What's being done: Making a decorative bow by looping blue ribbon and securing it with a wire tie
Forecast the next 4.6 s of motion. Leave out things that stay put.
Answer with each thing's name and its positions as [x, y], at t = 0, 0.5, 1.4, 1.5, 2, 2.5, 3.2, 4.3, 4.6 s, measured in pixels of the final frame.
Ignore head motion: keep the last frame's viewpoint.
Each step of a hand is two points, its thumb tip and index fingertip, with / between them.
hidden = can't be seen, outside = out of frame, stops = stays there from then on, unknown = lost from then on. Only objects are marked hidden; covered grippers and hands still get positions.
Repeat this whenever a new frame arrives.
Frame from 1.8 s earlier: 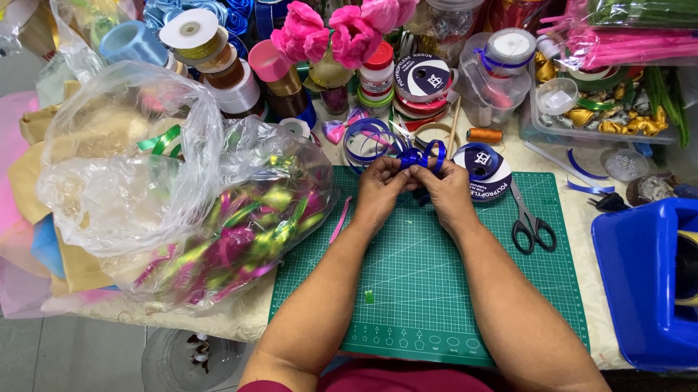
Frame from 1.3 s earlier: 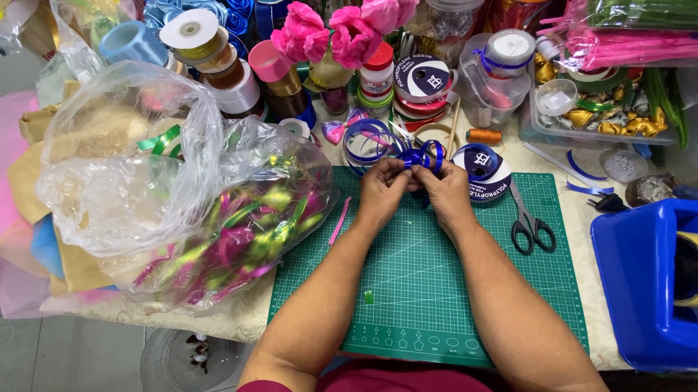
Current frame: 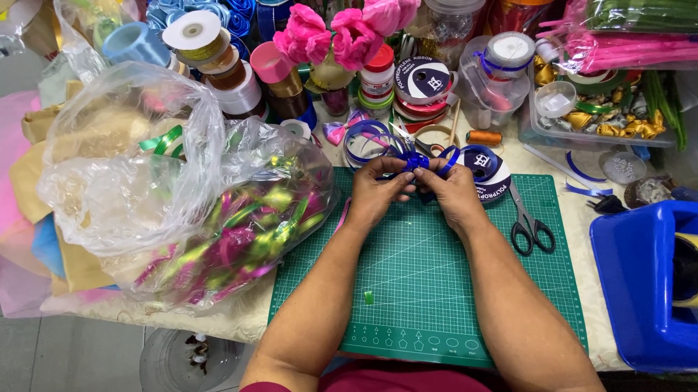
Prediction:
shiny blue ribbon bow: [414, 161] [407, 165] [406, 159] [409, 156] [404, 155] [402, 151] [407, 153] stops
left hand: [413, 173]/[406, 163] [387, 174]/[389, 167] [407, 170]/[402, 170] [402, 169]/[402, 170] [402, 167]/[403, 171] [404, 168]/[405, 174] [406, 171]/[406, 173] stops
right hand: [414, 170]/[417, 170] [408, 171]/[411, 172] [402, 177]/[404, 176] [402, 180]/[409, 175] [406, 177]/[405, 174] [405, 176]/[408, 168] [415, 170]/[414, 167] stops

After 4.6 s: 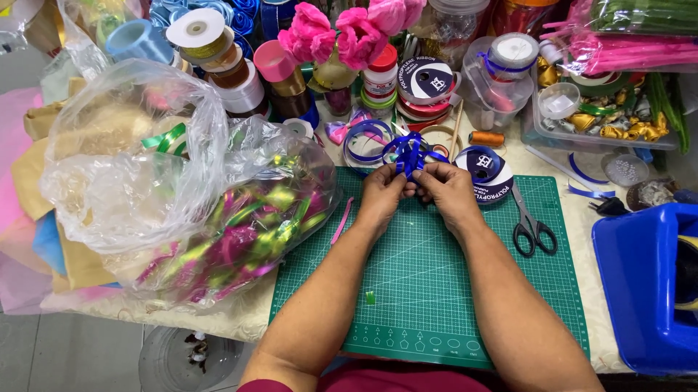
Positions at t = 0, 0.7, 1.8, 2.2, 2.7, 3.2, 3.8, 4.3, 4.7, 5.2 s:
shiny blue ribbon bow: [410, 156] [416, 159] [417, 160] [418, 159] [422, 151] [425, 149] [410, 149] [405, 149] [423, 160] [440, 178]
left hand: [405, 174]/[408, 167] [399, 168]/[412, 168] [406, 175]/[410, 168] [413, 177]/[412, 164] [408, 176]/[409, 162] [415, 173]/[417, 164] [413, 166]/[419, 163] [415, 167]/[419, 165] [426, 177]/[426, 172] [438, 196]/[432, 196]
right hand: [413, 172]/[416, 174] [418, 173]/[420, 172] [413, 176]/[416, 170] [413, 174]/[414, 169] [416, 172]/[419, 170] [415, 171]/[423, 173] [416, 176]/[420, 171] [422, 171]/[418, 170] [436, 166]/[447, 152] [474, 151]/[484, 128]

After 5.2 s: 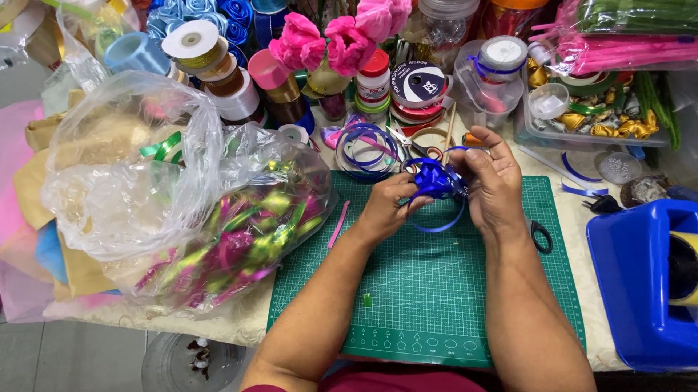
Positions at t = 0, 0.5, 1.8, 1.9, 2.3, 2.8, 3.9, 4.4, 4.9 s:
shiny blue ribbon bow: [433, 180] [428, 177] [429, 184] [429, 184] [434, 187] [445, 194] [404, 158] stops
left hand: [431, 198]/[426, 198] [426, 197]/[415, 203] [429, 202]/[416, 207] [430, 203]/[415, 208] [431, 204]/[418, 208] [439, 211]/[429, 217] [406, 174]/[397, 188] [405, 171]/[393, 193] [409, 176]/[395, 196]
right hand: [465, 152]/[475, 130] [502, 142]/[524, 115] [480, 143]/[485, 131] [488, 140]/[493, 128] [445, 163]/[455, 144] [460, 147]/[462, 145] [450, 160]/[453, 153] [421, 173]/[421, 167] [420, 175]/[421, 174]

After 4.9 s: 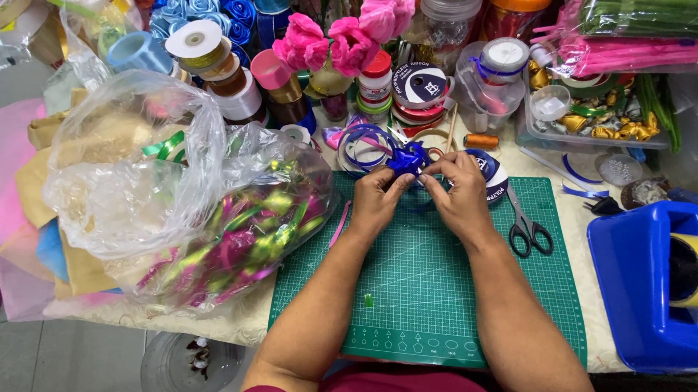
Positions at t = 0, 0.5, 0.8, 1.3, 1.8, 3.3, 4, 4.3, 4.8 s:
shiny blue ribbon bow: [407, 159] [401, 156] [401, 155] [409, 157] [413, 160] [396, 155] [400, 153] [405, 153] [423, 173]
left hand: [411, 176]/[396, 196] [404, 171]/[392, 192] [407, 168]/[405, 185] [412, 171]/[413, 179] [416, 176]/[411, 180] [393, 160]/[402, 170] [402, 168]/[401, 167] [404, 172]/[406, 173] [423, 187]/[429, 195]
right hand: [422, 176]/[423, 174] [437, 172]/[438, 174] [434, 173]/[435, 172] [442, 164]/[442, 159] [435, 164]/[443, 150] [473, 158]/[488, 144] [407, 186]/[401, 168] [416, 170]/[404, 176] [428, 157]/[430, 135]

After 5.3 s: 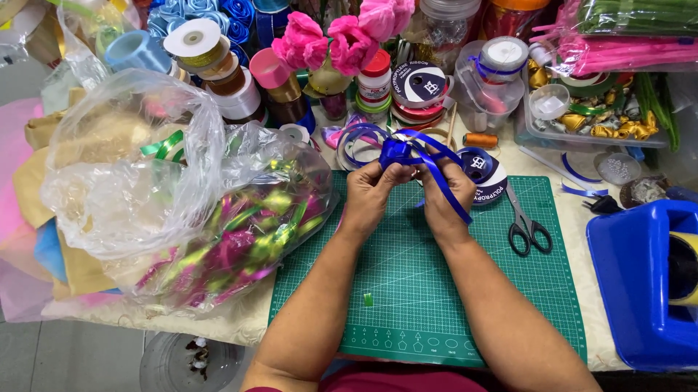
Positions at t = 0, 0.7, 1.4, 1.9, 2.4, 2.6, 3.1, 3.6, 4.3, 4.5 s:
shiny blue ribbon bow: [397, 151] [372, 143] [397, 151] [400, 152] [405, 154] [404, 154] [405, 154] [415, 165] stops
left hand: [402, 163]/[411, 166] [381, 151]/[389, 153] [401, 162]/[406, 168] [404, 164]/[409, 171] [409, 171]/[402, 188] [407, 169]/[399, 188] [408, 170]/[397, 189] [418, 178]/[414, 192] [413, 177]/[417, 186] [412, 177]/[417, 186]
right hand: [422, 161]/[425, 145] [405, 173]/[411, 170] [413, 166]/[410, 161] [416, 166]/[417, 162] [427, 160]/[424, 161] [421, 163]/[419, 173] [428, 160]/[422, 144] [434, 159]/[444, 135] stops

